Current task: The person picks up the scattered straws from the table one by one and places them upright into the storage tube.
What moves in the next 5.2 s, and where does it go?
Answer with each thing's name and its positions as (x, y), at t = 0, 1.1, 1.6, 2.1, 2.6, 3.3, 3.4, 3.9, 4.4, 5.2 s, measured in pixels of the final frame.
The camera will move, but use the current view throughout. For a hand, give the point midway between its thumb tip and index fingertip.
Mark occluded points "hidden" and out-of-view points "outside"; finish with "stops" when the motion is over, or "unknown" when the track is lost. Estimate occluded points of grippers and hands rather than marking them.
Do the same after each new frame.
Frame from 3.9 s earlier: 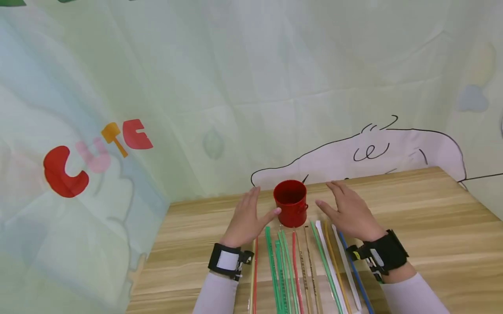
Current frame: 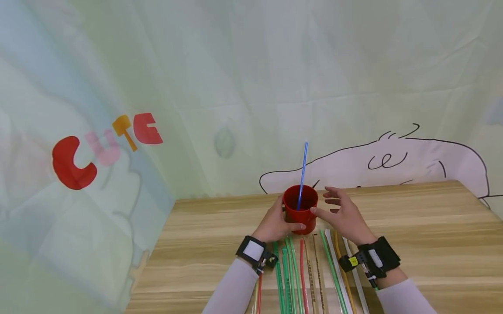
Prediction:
pale yellow straw: (255, 295) (255, 295) (255, 295) (262, 276) (266, 238) (279, 170) (283, 175) (283, 185) stops
left hand: (291, 206) (270, 208) (247, 250) (249, 250) (240, 203) (252, 156) (257, 160) (271, 178) (279, 192) (291, 201)
right hand: (308, 197) (290, 203) stops

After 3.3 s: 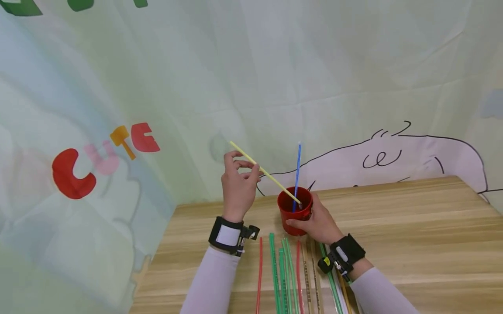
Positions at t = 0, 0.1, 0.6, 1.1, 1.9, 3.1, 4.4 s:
pale yellow straw: (266, 173) (271, 177) (275, 187) stops
white straw: (348, 288) (348, 288) (348, 288) (348, 288) (348, 288) (348, 288) (349, 271)
left hand: (243, 159) (248, 164) (264, 180) (273, 194) (285, 203) stops
right hand: (284, 206) (284, 205) (284, 205) (284, 205) (285, 205) (312, 214) (335, 234)

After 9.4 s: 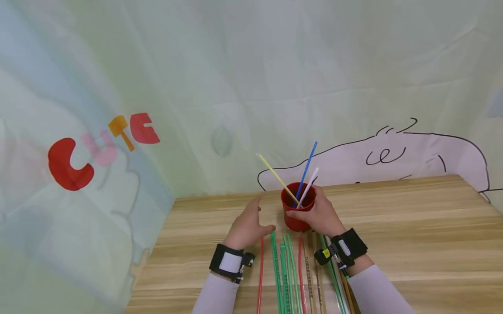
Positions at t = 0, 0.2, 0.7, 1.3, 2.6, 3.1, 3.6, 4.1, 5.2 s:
red straw: (261, 275) (261, 275) (259, 286) (255, 267) (243, 165) (269, 178) (278, 180) stops
left hand: (259, 210) (251, 224) (252, 244) (246, 237) (211, 151) (243, 162) (262, 176) (278, 192) (289, 198)

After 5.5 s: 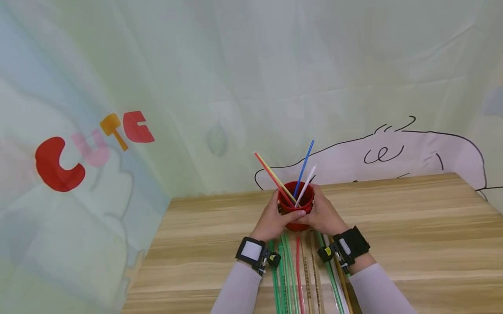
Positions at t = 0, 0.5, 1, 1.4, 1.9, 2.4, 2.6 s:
orange straw: (346, 289) (346, 289) (346, 289) (341, 278) (344, 273) (349, 246) (345, 226)
right hand: (287, 200) (298, 200) (316, 226) (322, 240) (325, 233) (333, 201) (334, 185)

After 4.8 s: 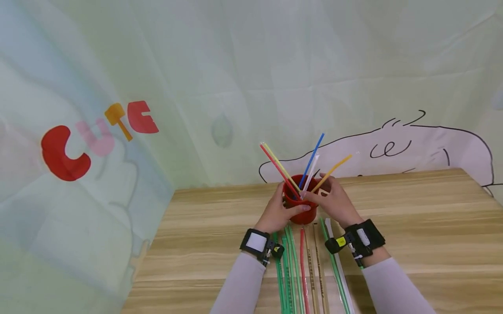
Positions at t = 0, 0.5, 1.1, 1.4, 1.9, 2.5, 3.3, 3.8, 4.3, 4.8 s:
green wrapped straw: (280, 270) (280, 270) (280, 270) (280, 270) (280, 270) (277, 265) (260, 250) (252, 195) (265, 160) (281, 175)
left hand: (292, 191) (288, 191) (288, 192) (287, 191) (263, 201) (265, 232) (252, 217) (240, 174) (247, 150) (265, 168)
right hand: (301, 182) (290, 189) stops

